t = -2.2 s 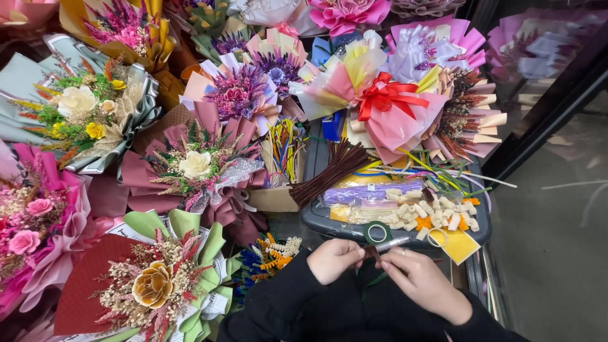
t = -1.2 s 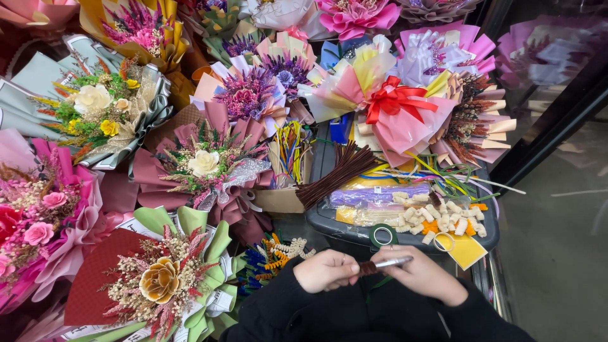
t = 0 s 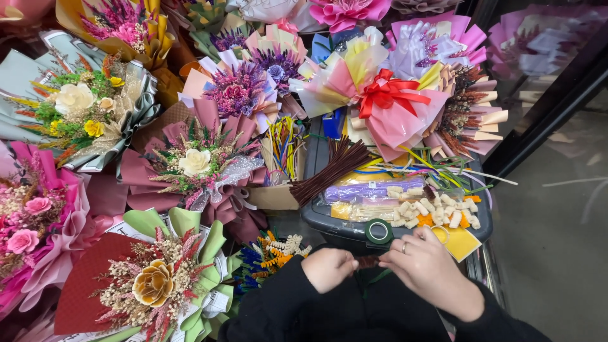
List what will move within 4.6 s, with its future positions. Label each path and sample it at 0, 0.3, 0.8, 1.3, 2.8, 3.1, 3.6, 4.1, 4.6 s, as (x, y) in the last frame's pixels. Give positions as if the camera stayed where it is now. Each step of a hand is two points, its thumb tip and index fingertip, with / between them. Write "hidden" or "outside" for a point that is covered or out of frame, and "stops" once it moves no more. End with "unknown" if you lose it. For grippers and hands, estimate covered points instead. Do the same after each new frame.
silver pen: (376, 260) (374, 248) (380, 272) (380, 254) (378, 248) (384, 252) (392, 271) (372, 269) (377, 256)
brown pipe cleaner: (368, 261) (363, 252) (367, 275) (367, 258) (370, 253) (376, 259) (383, 278) (366, 271) (370, 260)
left hand: (353, 265)/(349, 274) (349, 256)/(346, 272) (353, 275)/(345, 288) (352, 265)/(349, 268) (358, 261)/(357, 266) (363, 263)/(362, 280) (367, 281)/(366, 297) (352, 276)/(351, 283) (356, 271)/(355, 275)
right hand: (384, 262)/(388, 260) (381, 270)/(380, 267) (382, 269)/(380, 266) (386, 230)/(376, 232) (392, 263)/(393, 258) (391, 273)/(395, 269) (393, 268)/(387, 267) (381, 266)/(376, 262) (386, 260)/(385, 253)

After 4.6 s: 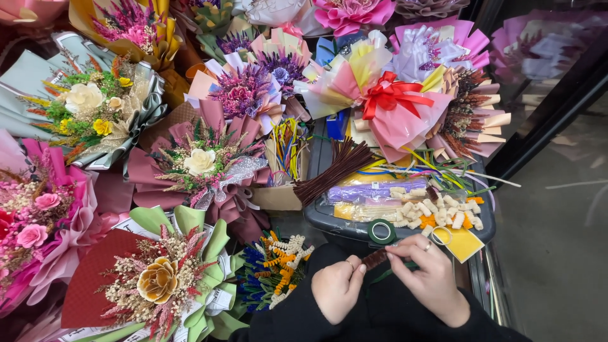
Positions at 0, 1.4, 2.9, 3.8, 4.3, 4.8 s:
silver pen: (382, 255) (397, 305) (385, 286) (376, 299) (389, 331) hidden
brown pipe cleaner: (374, 258) (392, 312) (388, 286) (389, 294) (395, 331) outside
left hand: (361, 269)/(360, 273) (378, 316)/(392, 332) (376, 289)/(380, 283) (380, 304)/(386, 296) (388, 337)/(397, 332) outside
right hand: (391, 259)/(390, 252) (401, 290)/(413, 301) (400, 289)/(403, 296) (408, 302)/(403, 294) outside/(403, 333) outside/(405, 337)

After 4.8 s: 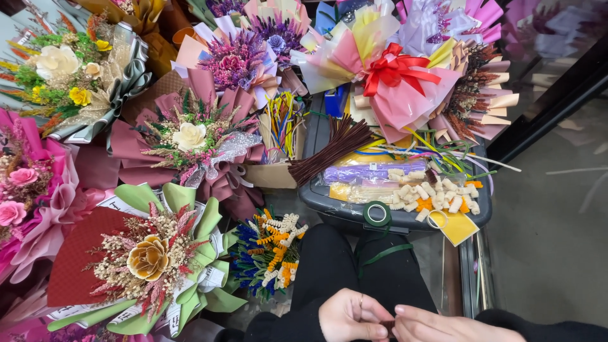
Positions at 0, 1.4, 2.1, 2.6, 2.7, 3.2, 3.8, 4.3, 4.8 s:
silver pen: hidden (360, 273) (362, 268) (362, 267) (361, 266) (363, 271) (372, 268) (365, 258) (346, 253)
brown pipe cleaner: (389, 328) (378, 266) (447, 205) (460, 183) stops
brown pipe cleaner: hidden hidden hidden hidden hidden hidden hidden (345, 130) (429, 239)
left hand: (380, 334)/(389, 324) (361, 278)/(360, 277) (357, 283)/(360, 283) (363, 277)/(365, 275) (363, 276)/(364, 274) (363, 285)/(364, 285) (371, 284)/(378, 285) (363, 268)/(372, 268) (342, 259)/(350, 263)
right hand: (422, 329)/(400, 315) (383, 289)/(373, 254) (452, 204)/(447, 203) (472, 187)/(466, 180) (474, 187)/(469, 179) (390, 161)/(390, 154) (341, 166)/(339, 162) (359, 124)/(354, 118) (455, 256)/(450, 242)

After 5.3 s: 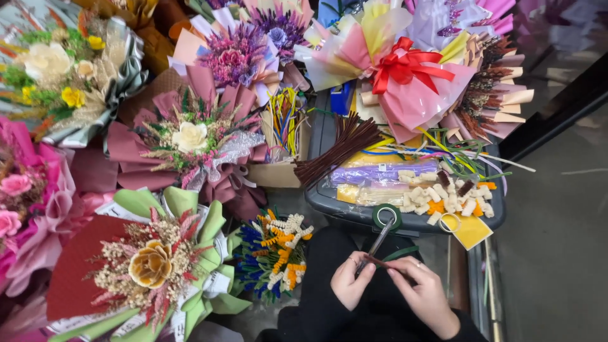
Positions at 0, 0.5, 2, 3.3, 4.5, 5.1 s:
silver pen: (376, 243) (384, 254) (356, 258) (370, 238) (373, 237) (394, 277)
brown pipe cleaner: (378, 262) (380, 268) (441, 201) (443, 235) (437, 234) (382, 270)
left hand: (371, 268)/(373, 258) (375, 270)/(375, 267) (357, 260)/(358, 257) (355, 248)/(353, 249) (356, 246)/(355, 260) (373, 275)/(362, 293)
right hand: (392, 275)/(388, 267) (384, 278)/(381, 273) (374, 262)/(371, 256) (381, 255)/(380, 249) (384, 255)/(382, 250) (389, 255)/(384, 256)

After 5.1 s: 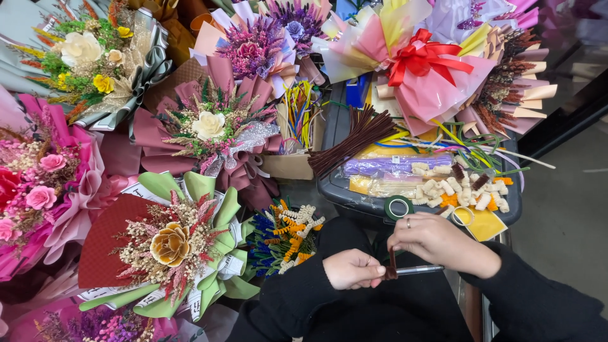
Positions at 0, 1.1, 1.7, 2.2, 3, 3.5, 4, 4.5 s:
silver pen: (404, 272) (413, 291) (410, 268) (417, 293) (412, 277) (388, 264) (392, 245) (388, 261)
brown pipe cleaner: (391, 264) (402, 286) (395, 272) (407, 293) (399, 280) (388, 264) (382, 250) (382, 262)
left hand: (382, 269)/(371, 286) (388, 289)/(378, 302) (384, 277)/(380, 282) (396, 296)/(386, 298) (383, 283)/(381, 293) (372, 267)/(368, 275) (366, 257)/(365, 268) (367, 266)/(361, 274)
right hand: (399, 250)/(394, 250) (408, 269)/(403, 263) (421, 284)/(411, 274) (429, 283)/(417, 273) (414, 275)/(408, 274) (405, 260)/(409, 256) (402, 258)/(397, 255) (400, 259)/(402, 254)

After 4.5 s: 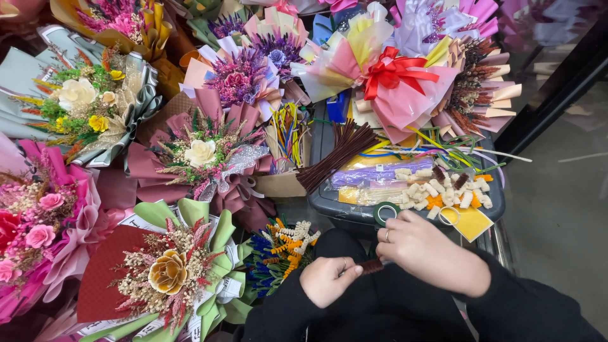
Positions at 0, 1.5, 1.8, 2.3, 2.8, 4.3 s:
silver pen: (377, 264) (400, 267) (403, 282) (401, 291) (403, 286) (380, 251)
brown pipe cleaner: (371, 266) (395, 275) (398, 289) (397, 302) (393, 297) (381, 247)
left hand: (357, 271)/(353, 280) (381, 280)/(378, 301) (386, 295)/(379, 314) (386, 301)/(387, 326) (384, 293)/(395, 312) (368, 253)/(377, 232)
right hand: (386, 260)/(387, 255) (406, 267)/(401, 255) (411, 283)/(405, 273) (407, 293)/(402, 287) (400, 301)/(392, 292) (387, 271)/(394, 237)

